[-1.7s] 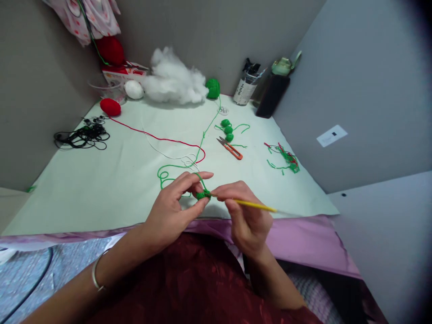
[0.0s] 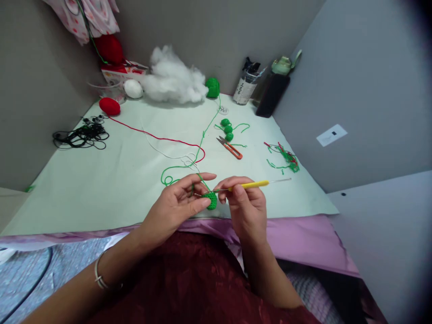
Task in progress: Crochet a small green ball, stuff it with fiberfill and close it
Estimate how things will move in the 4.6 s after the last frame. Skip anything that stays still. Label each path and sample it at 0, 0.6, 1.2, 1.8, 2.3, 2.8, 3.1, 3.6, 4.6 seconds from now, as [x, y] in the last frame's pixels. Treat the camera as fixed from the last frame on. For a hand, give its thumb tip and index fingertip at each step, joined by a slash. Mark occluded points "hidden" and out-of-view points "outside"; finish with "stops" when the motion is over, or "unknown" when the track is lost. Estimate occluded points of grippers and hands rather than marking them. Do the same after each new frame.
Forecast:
yellow crochet hook: [248, 185] [242, 220] [246, 196] [246, 191] [250, 183] [222, 234] [256, 192] [251, 181] [249, 182]
small green crochet piece: [211, 201] [205, 196] [208, 198] [211, 202] [205, 200] [206, 194] [200, 198] [201, 200] [209, 201]
left hand: [213, 199]/[214, 178] [210, 195]/[209, 172] [212, 192]/[212, 171] [214, 202]/[216, 178] [210, 203]/[214, 179] [209, 196]/[212, 173] [205, 190]/[213, 175] [208, 197]/[219, 179] [214, 197]/[206, 162]
right hand: [234, 184]/[224, 187] [215, 205]/[204, 199] [219, 192]/[210, 189] [227, 187]/[218, 189] [235, 185]/[224, 191] [210, 204]/[199, 200] [235, 190]/[223, 191] [242, 180]/[233, 187] [234, 181]/[225, 187]

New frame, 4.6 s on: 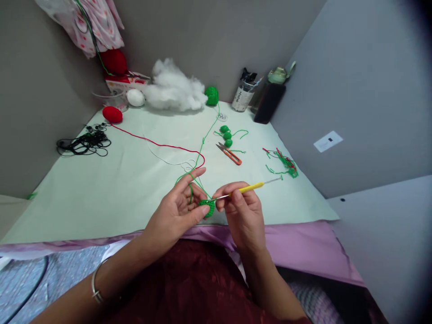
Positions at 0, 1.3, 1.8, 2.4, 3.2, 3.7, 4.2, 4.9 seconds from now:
yellow crochet hook: [247, 189] [254, 194] [256, 193] [257, 215] [246, 226] [260, 219] [225, 237] [243, 197]
small green crochet piece: [209, 208] [207, 207] [208, 208] [203, 201] [206, 202] [198, 204] [205, 198] [214, 209]
left hand: [213, 204]/[206, 169] [210, 203]/[205, 170] [209, 203]/[204, 171] [204, 200]/[204, 177] [205, 198]/[201, 173] [205, 198]/[209, 176] [213, 198]/[211, 174] [214, 205]/[213, 178]
right hand: [233, 188]/[224, 194] [236, 192]/[227, 194] [237, 193]/[228, 197] [226, 209]/[216, 208] [217, 209]/[209, 204] [229, 207]/[220, 206] [213, 207]/[206, 200] [224, 194]/[215, 194]

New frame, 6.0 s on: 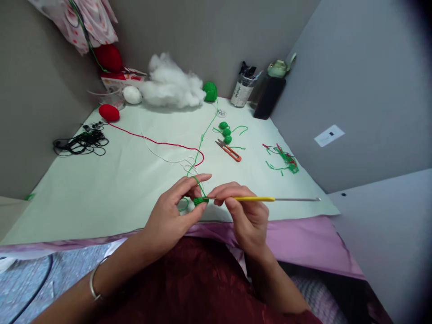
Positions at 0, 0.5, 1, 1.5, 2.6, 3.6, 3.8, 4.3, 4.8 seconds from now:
yellow crochet hook: [252, 199] [224, 242] [248, 220] [246, 194] [238, 213] [230, 208] [231, 197] [236, 209] [240, 194]
small green crochet piece: [201, 201] [203, 192] [206, 202] [205, 203] [209, 210] [202, 210] [204, 212] [205, 201] [206, 205]
left hand: [204, 200]/[211, 177] [201, 194]/[205, 175] [211, 198]/[211, 172] [208, 199]/[207, 171] [211, 199]/[206, 165] [203, 211]/[201, 171] [202, 208]/[204, 176] [207, 201]/[200, 164] [210, 204]/[206, 171]
right hand: [225, 198]/[215, 200] [209, 206]/[197, 203] [221, 206]/[211, 200] [227, 192]/[218, 195] [214, 203]/[204, 198] [205, 200]/[199, 204] [209, 195]/[202, 197] [208, 200]/[203, 196] [219, 193]/[213, 191]

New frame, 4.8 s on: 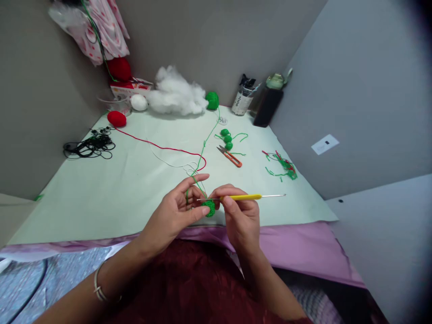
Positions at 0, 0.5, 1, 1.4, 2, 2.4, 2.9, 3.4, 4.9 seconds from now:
yellow crochet hook: [242, 197] [242, 199] [243, 191] [252, 201] [259, 199] [243, 238] [251, 227] [242, 228] [246, 211]
small green crochet piece: [209, 208] [206, 206] [204, 207] [202, 208] [206, 207] [202, 199] [206, 201] [203, 197] [208, 208]
left hand: [213, 206]/[209, 176] [210, 203]/[208, 174] [208, 203]/[207, 178] [206, 204]/[208, 180] [208, 202]/[206, 180] [204, 199]/[205, 182] [207, 198]/[208, 186] [203, 197]/[200, 174] [213, 200]/[211, 184]
right hand: [222, 196]/[217, 195] [223, 199]/[217, 198] [232, 191]/[222, 196] [231, 201]/[219, 202] [238, 200]/[227, 203] [218, 216]/[207, 211] [220, 212]/[209, 209] [215, 212]/[206, 210] [217, 205]/[208, 199]

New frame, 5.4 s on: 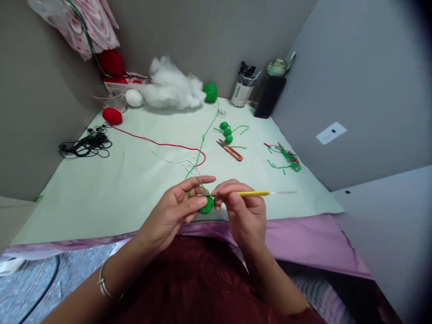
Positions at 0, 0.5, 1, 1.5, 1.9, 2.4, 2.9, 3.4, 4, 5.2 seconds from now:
yellow crochet hook: [248, 193] [251, 186] [253, 199] [230, 242] [265, 204] [230, 236] [249, 192] [246, 191] [255, 190] [246, 200]
left hand: [210, 195]/[213, 179] [211, 204]/[214, 184] [204, 204]/[211, 189] [209, 199]/[207, 178] [209, 198]/[213, 181] [214, 195]/[217, 180] [212, 195]/[219, 185] [220, 215]/[221, 187] [214, 209]/[218, 188] [215, 203]/[219, 182]
right hand: [229, 192]/[218, 194] [235, 188]/[223, 194] [228, 201]/[215, 202] [211, 211]/[201, 205] [235, 199]/[225, 197] [216, 206]/[208, 200] [228, 192]/[222, 192] [229, 193]/[222, 194] [238, 193]/[229, 196] [228, 197]/[219, 196]

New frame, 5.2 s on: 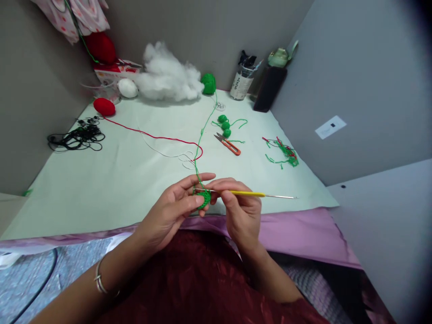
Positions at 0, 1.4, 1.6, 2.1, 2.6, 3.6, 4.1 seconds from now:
yellow crochet hook: [243, 193] [240, 187] [249, 180] [302, 129] [195, 161] stops
small green crochet piece: [203, 200] [202, 193] [207, 196] [182, 193] [183, 142] [211, 110] [192, 128]
left hand: [210, 196]/[215, 175] [213, 198]/[208, 177] [217, 200]/[208, 185] [192, 184]/[198, 182] [181, 130]/[180, 134] [178, 133]/[186, 135] [192, 126]/[192, 124]
right hand: [224, 190]/[215, 189] [217, 183]/[210, 182] [222, 174]/[215, 172] [290, 118]/[276, 125] [189, 150]/[188, 136] [209, 112]/[205, 108] [189, 123]/[186, 127]

